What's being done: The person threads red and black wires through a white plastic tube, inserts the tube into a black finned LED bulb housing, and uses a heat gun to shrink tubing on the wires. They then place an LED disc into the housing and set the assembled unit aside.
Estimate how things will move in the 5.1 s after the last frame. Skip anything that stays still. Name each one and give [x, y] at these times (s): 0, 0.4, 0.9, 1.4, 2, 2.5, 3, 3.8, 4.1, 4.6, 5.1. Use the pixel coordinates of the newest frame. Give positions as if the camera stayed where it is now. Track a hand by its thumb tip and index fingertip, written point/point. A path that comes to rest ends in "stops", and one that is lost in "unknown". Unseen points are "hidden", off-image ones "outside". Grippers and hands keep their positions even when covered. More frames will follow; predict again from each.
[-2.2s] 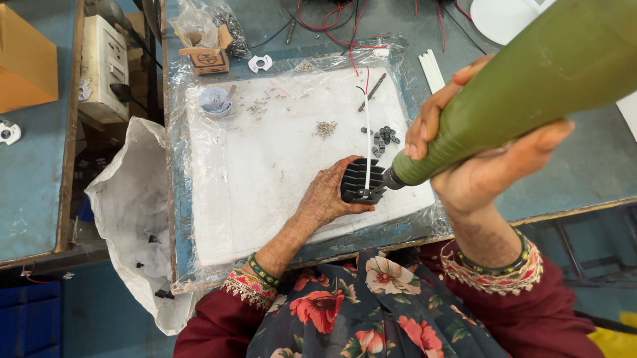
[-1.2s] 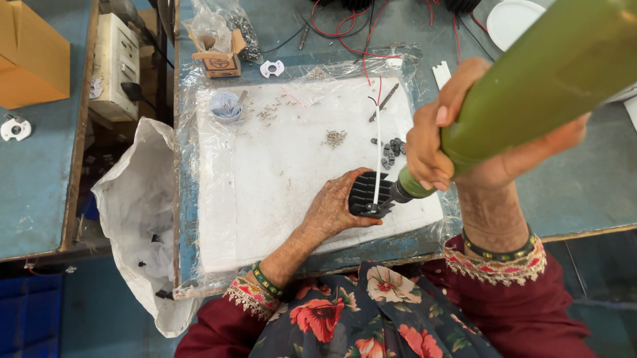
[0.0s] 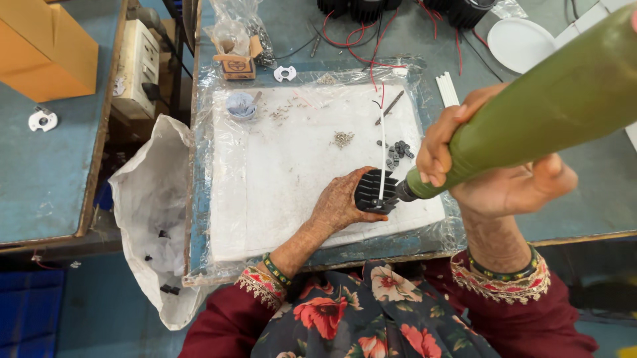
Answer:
green electric screwdriver: [523, 114] [515, 128] [507, 156] [509, 152] [508, 154] [499, 157] [496, 152] [526, 85] [541, 77] [544, 86] [542, 146]
black finned housing with white tube: [376, 192] [376, 195] [379, 197] [379, 198] [379, 198] [381, 200] [382, 196] [383, 185] [384, 179] [378, 186] [379, 191]
left hand: [386, 221]/[375, 171] [386, 224]/[376, 175] [388, 226]/[379, 175] [389, 227]/[380, 175] [388, 228]/[379, 175] [390, 229]/[380, 177] [391, 226]/[381, 176] [392, 206]/[377, 168] [396, 193]/[374, 170] [388, 210]/[370, 167] [391, 219]/[373, 170]
right hand: [569, 154]/[466, 127] [635, 146]/[469, 134] [607, 190]/[484, 144] [609, 181]/[476, 140] [603, 189]/[474, 139] [618, 183]/[488, 143] [593, 190]/[481, 139] outside/[521, 70] outside/[527, 55] outside/[524, 68] outside/[545, 128]

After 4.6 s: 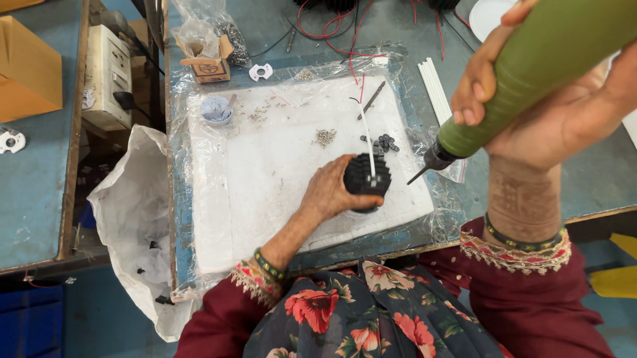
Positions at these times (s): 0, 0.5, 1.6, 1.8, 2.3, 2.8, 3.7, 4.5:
green electric screwdriver: [523, 75] [524, 137] [511, 117] [515, 141] [507, 152] [505, 152] [516, 177] [502, 231]
black finned housing with white tube: [366, 181] [367, 186] [370, 189] [371, 190] [372, 189] [373, 190] [378, 193] [385, 208]
left hand: [377, 205]/[357, 162] [381, 213]/[360, 165] [384, 216]/[364, 167] [384, 217]/[364, 168] [385, 217]/[366, 167] [387, 217]/[367, 168] [384, 233]/[372, 168] [389, 237]/[392, 181]
right hand: outside/[502, 55] outside/[526, 118] [607, 161]/[487, 113] [630, 183]/[495, 126] [607, 218]/[477, 132] [609, 208]/[483, 133] [632, 214]/[530, 152] [507, 251]/[546, 242]

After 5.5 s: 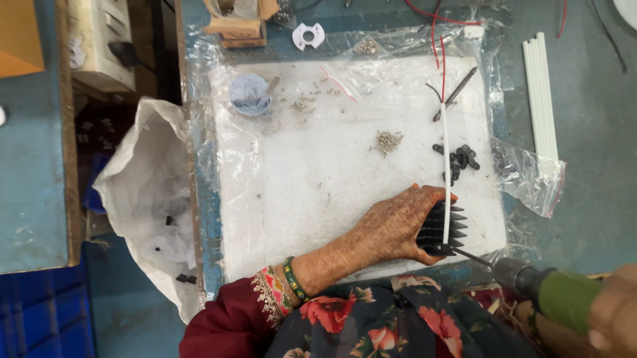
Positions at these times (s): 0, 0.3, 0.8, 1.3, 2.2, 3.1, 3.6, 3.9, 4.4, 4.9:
green electric screwdriver: [572, 298] [597, 257] outside outside hidden hidden hidden hidden hidden outside
black finned housing with white tube: [440, 228] [433, 209] [422, 191] [446, 209] [424, 229] [419, 226] [420, 231] [419, 233] [432, 238] [447, 238]
left hand: [440, 258]/[452, 198] [433, 243]/[444, 184] [430, 216]/[422, 154] [457, 229]/[447, 164] [421, 254]/[451, 199] [373, 152]/[380, 148] [377, 179]/[388, 163] [376, 183]/[387, 167] [411, 212]/[419, 192] [423, 211]/[426, 189]
right hand: [630, 333]/outside outside/[634, 267] outside outside [486, 223]/[437, 192] [443, 220]/[423, 190] [444, 226]/[424, 196] [443, 229]/[423, 198] [462, 238]/[437, 202] [483, 233]/[448, 198]

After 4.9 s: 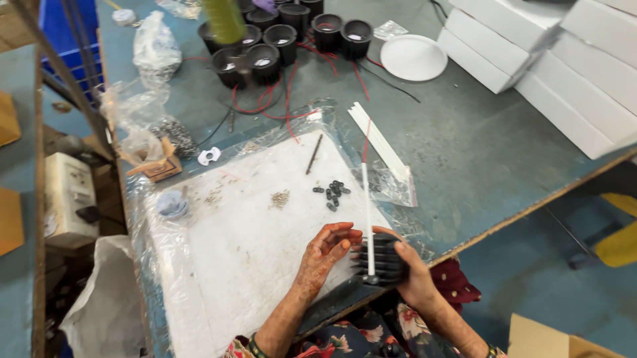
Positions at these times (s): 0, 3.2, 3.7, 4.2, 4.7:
black finned housing with white tube: [382, 261] [197, 72] [191, 74] stops
black finned housing with loose wires: [230, 68] [230, 68] [228, 66] [365, 37] [429, 122]
right hand: [400, 242]/[371, 228] [178, 70]/[169, 53] [229, 71]/[223, 61] [380, 58]/[381, 49] [457, 128]/[458, 118]

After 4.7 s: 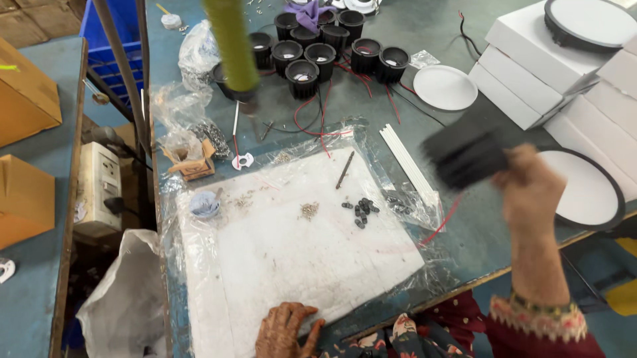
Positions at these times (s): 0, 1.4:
black finned housing with loose wires: [466, 154] [360, 267]
left hand: [318, 324]/[311, 311] [381, 324]/[359, 259]
right hand: [493, 163]/[497, 154] [382, 308]/[387, 256]

